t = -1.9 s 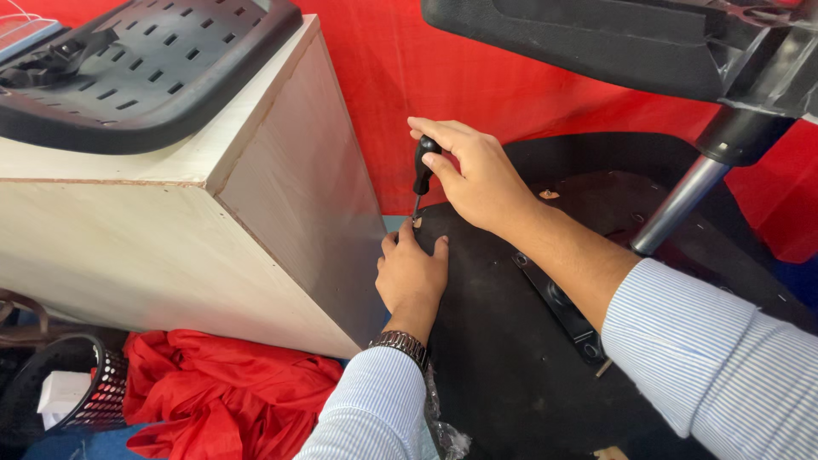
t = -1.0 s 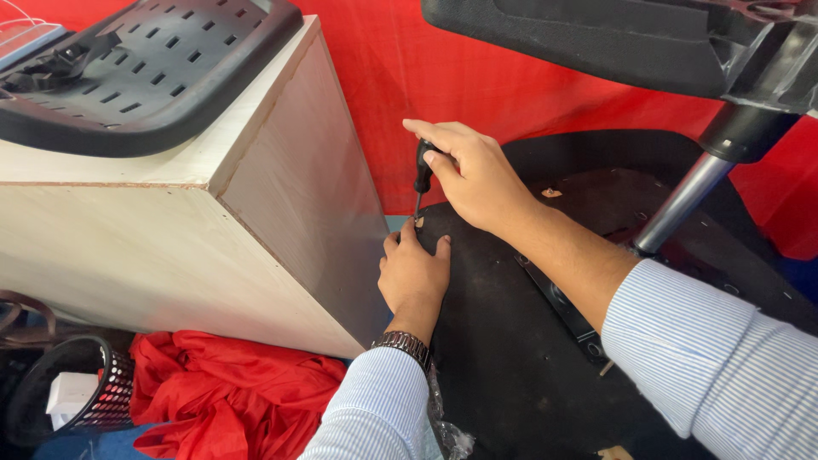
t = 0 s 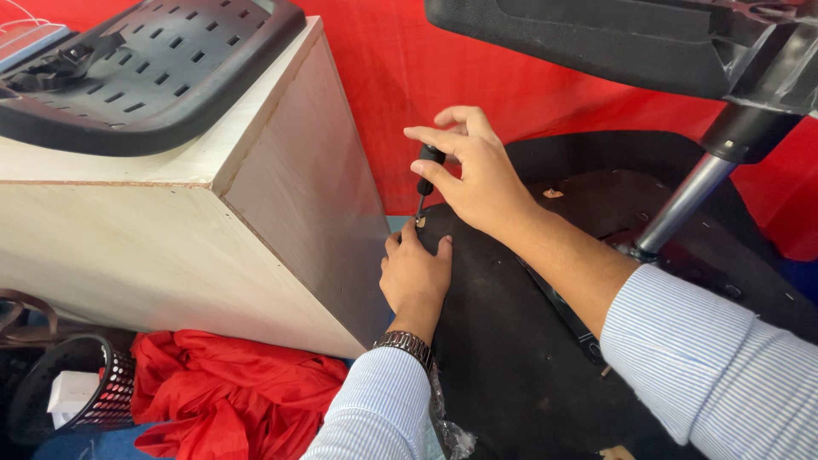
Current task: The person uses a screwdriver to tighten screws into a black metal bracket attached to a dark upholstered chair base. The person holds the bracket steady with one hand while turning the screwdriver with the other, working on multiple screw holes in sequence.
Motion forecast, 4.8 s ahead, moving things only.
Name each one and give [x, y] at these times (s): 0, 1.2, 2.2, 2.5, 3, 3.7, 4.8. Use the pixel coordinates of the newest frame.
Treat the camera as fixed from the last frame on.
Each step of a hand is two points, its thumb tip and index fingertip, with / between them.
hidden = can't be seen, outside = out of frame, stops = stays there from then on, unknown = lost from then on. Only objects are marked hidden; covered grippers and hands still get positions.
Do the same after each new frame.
right hand: [416, 166]/[408, 128] [421, 152]/[413, 122] [426, 161]/[415, 137] [431, 152]/[419, 122] [426, 159]/[416, 133] [424, 151]/[408, 118] [442, 149]/[428, 115]

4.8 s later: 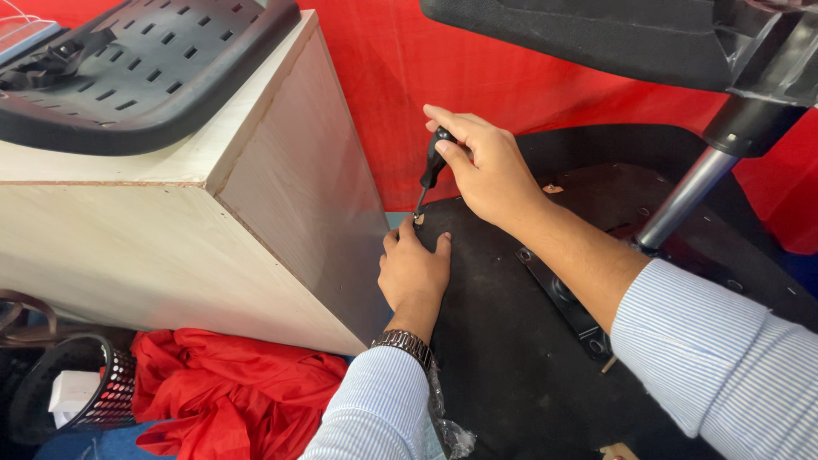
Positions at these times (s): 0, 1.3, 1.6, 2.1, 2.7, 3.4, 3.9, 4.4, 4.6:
right hand: [442, 143]/[427, 109] [433, 144]/[421, 108] [439, 151]/[422, 109] [431, 146]/[417, 119] [432, 153]/[423, 126] [432, 144]/[420, 113] [421, 151]/[417, 119] [429, 148]/[422, 122] [437, 137]/[425, 100]

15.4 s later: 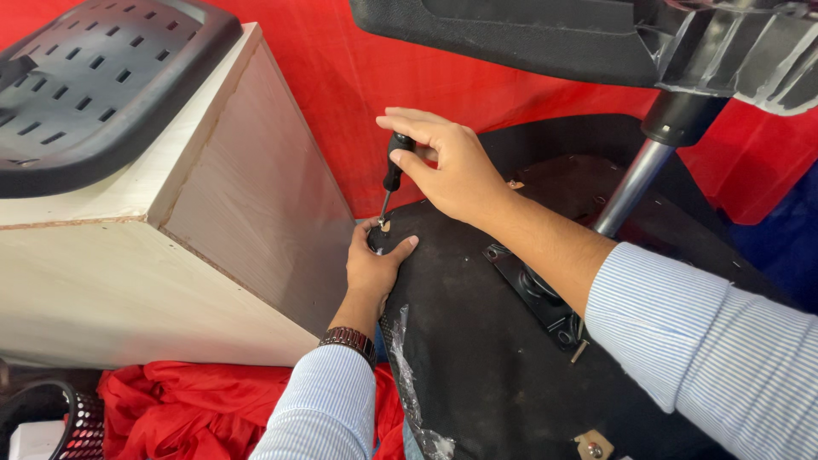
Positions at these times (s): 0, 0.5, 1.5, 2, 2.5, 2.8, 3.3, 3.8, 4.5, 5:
right hand: [401, 159]/[382, 122] [400, 154]/[380, 121] [389, 160]/[378, 131] [389, 160]/[377, 132] [392, 158]/[378, 127] [399, 140]/[380, 107] [393, 147]/[379, 116] [394, 157]/[383, 128] [400, 147]/[383, 108] [398, 146]/[381, 110]

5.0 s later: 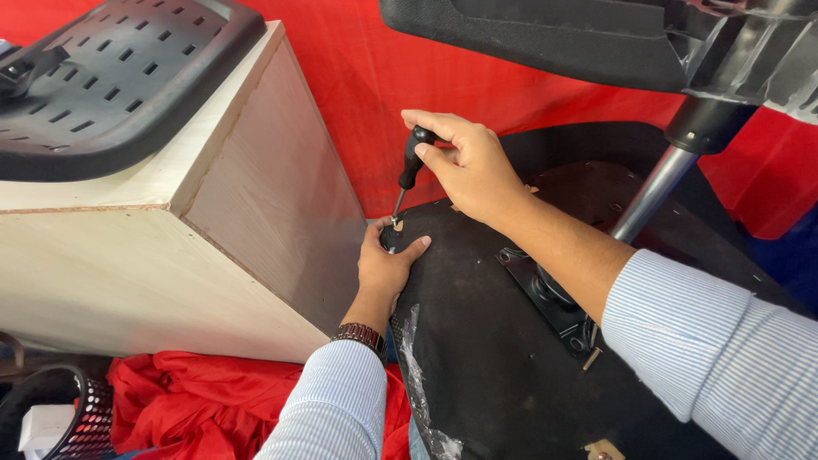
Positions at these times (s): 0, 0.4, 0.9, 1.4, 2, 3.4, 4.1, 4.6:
black-handled screwdriver: [409, 171] [406, 170] [406, 172] [408, 171] [494, 168] [548, 244] [617, 240] [691, 241]
small metal screw: [394, 221] [394, 221] [393, 222] [391, 220] [389, 215] [418, 207] [571, 307] [628, 333]
left hand: [429, 243]/[396, 223] [428, 241]/[397, 222] [429, 241]/[397, 222] [427, 241]/[396, 223] [392, 217]/[385, 213] [421, 210]/[413, 209] [577, 317]/[573, 307] [628, 342]/[624, 332]
right hand: [415, 145]/[400, 109] [414, 143]/[397, 105] [411, 143]/[396, 108] [420, 146]/[401, 113] [532, 165]/[533, 140] [588, 243]/[598, 228] [684, 246]/[696, 238] [807, 237]/[792, 236]

